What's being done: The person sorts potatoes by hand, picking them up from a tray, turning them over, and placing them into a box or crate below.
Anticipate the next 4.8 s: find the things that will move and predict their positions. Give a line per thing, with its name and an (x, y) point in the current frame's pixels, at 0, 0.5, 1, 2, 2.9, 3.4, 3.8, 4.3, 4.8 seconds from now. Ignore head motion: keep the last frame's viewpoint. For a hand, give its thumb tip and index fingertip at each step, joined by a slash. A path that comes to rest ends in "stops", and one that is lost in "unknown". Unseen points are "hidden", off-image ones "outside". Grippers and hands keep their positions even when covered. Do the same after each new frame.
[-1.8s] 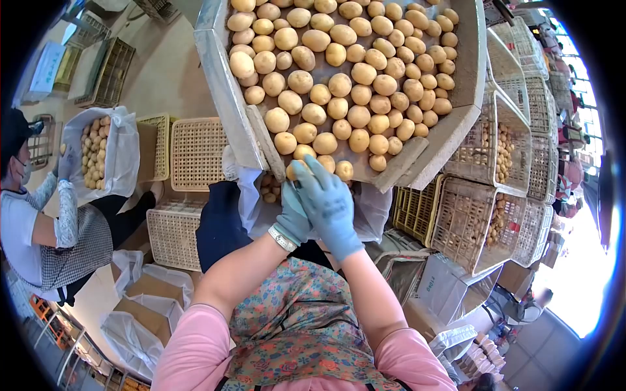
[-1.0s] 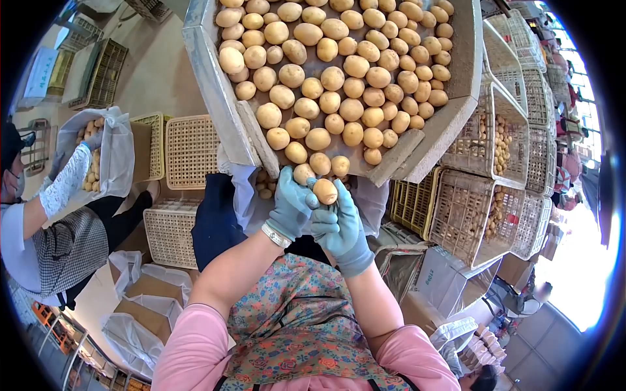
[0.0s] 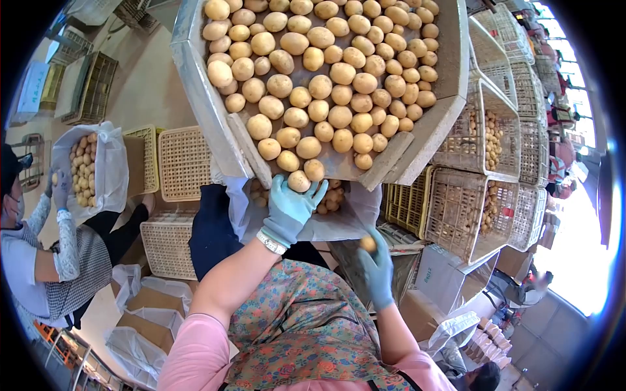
round golden potato: hidden hidden hidden (339, 175) (341, 219) (340, 232) hidden hidden hidden
right hand: (364, 252)/(369, 231) (253, 136)/(243, 110) (343, 126)/(373, 108) (336, 191)/(337, 153) (361, 212)/(336, 204) (351, 240)/(337, 219) (391, 262)/(393, 250) (319, 165)/(310, 146) (322, 153)/(320, 135)

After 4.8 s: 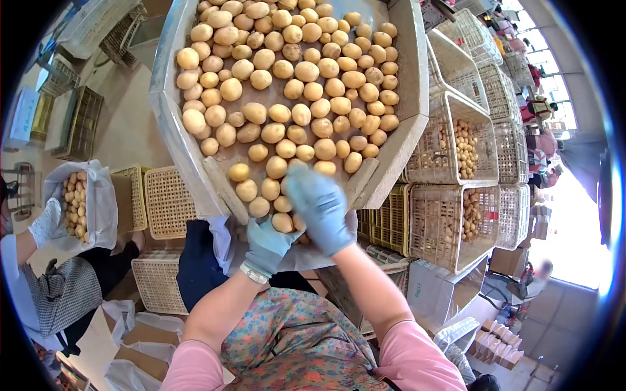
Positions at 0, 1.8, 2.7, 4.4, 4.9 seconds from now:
left hand: (263, 215)/(280, 196) (276, 215)/(281, 199) (256, 206)/(276, 190) (271, 212)/(276, 193) (271, 211)/(277, 193)
right hand: (290, 188)/(287, 172) (249, 201)/(237, 182) (398, 156)/(395, 141) (327, 105)/(324, 98) (401, 117)/(405, 108)

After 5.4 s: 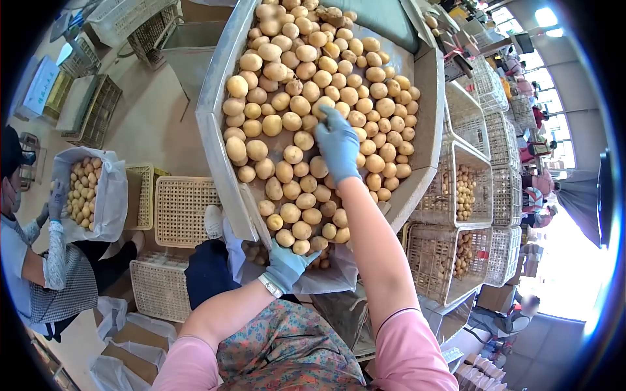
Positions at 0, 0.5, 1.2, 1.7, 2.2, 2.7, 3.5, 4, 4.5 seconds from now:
round tan potato: hidden hidden (319, 242) (319, 242) (319, 242) (330, 263) hidden hidden hidden
round yellow potato: hidden hidden hidden hidden hidden (344, 241) (344, 241) (340, 228) (327, 271)
left hand: (321, 251)/(300, 224) (314, 252)/(301, 231) (292, 240)/(300, 223) (291, 242)/(303, 225) (278, 233)/(302, 223) (315, 259)/(311, 237) (281, 234)/(302, 225) (283, 233)/(303, 225) (286, 237)/(312, 232)
right hand: (319, 122)/(327, 107) (275, 184)/(277, 164) (317, 134)/(332, 115) (334, 268)/(334, 252) (348, 206)/(351, 191) (351, 259)/(329, 248) (352, 279)/(354, 265) (342, 236)/(343, 218) (350, 262)/(323, 249)

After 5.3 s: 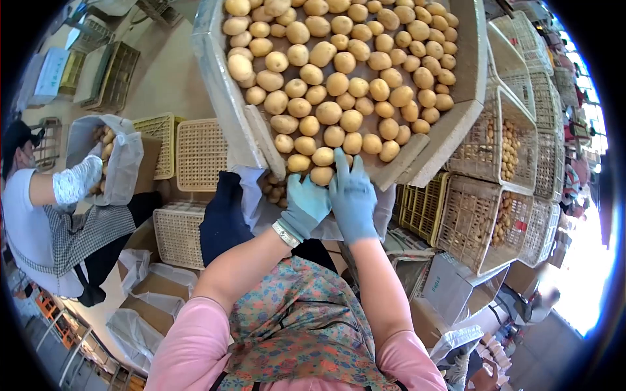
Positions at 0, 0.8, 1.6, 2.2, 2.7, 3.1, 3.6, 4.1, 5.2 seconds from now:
bright yellow potato: (298, 162) (298, 162) (298, 162) (295, 173) (309, 176) (315, 177) (313, 176) (309, 177) hidden
right hand: (338, 180)/(340, 156) (318, 134)/(303, 114) (334, 204)/(334, 178) (298, 145)/(296, 137) (368, 220)/(390, 198) (484, 289)/(492, 282) (335, 142)/(330, 118) (488, 199)/(501, 196) (355, 154)/(347, 129)

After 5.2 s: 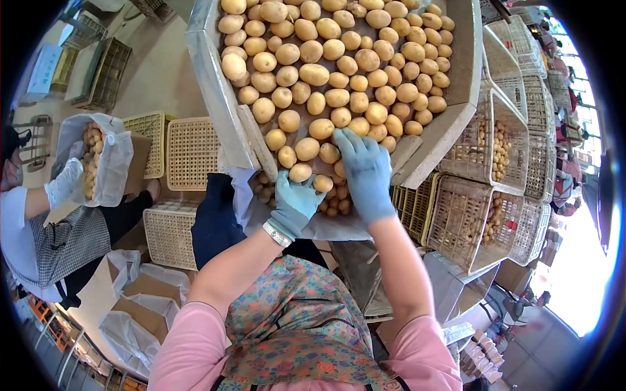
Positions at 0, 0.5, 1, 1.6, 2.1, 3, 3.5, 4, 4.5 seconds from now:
left hand: (286, 167)/(306, 160) (287, 167)/(306, 156) (309, 182)/(313, 167) (284, 164)/(310, 152) (280, 167)/(307, 156) (283, 166)/(312, 154) (287, 162)/(315, 152) (298, 168)/(313, 153) (284, 168)/(303, 156)
right hand: (348, 155)/(341, 131) (437, 149)/(458, 140) (350, 150)/(381, 132) (315, 145)/(300, 123) (307, 156)/(293, 130) (331, 112)/(330, 111) (361, 166)/(355, 147) (380, 246)/(386, 229) (297, 174)/(292, 145)

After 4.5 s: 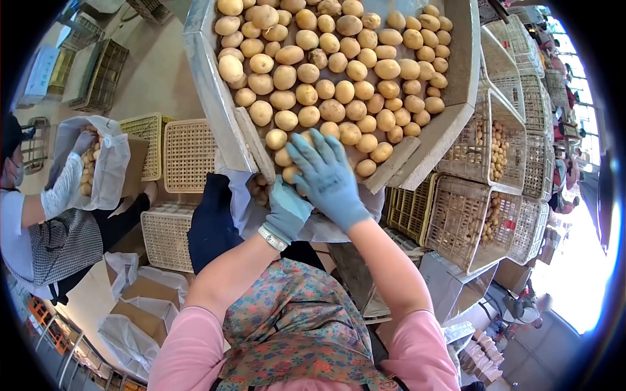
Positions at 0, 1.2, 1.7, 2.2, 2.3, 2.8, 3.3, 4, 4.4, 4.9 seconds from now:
left hand: (282, 170)/(301, 158) (282, 169)/(304, 158) (283, 170)/(305, 157) (277, 170)/(300, 158) (276, 170)/(303, 161) (314, 186)/(314, 163) (317, 179)/(323, 156) (290, 163)/(316, 152) (285, 166)/(310, 157) (284, 167)/(311, 155)
right hand: (295, 176)/(290, 147) (333, 118)/(365, 108) (350, 192)/(346, 171) (297, 187)/(292, 161) (313, 190)/(308, 166) (314, 121)/(317, 111) (308, 108)/(310, 99) (479, 206)/(486, 195) (393, 120)/(391, 110) (377, 109)/(363, 104)

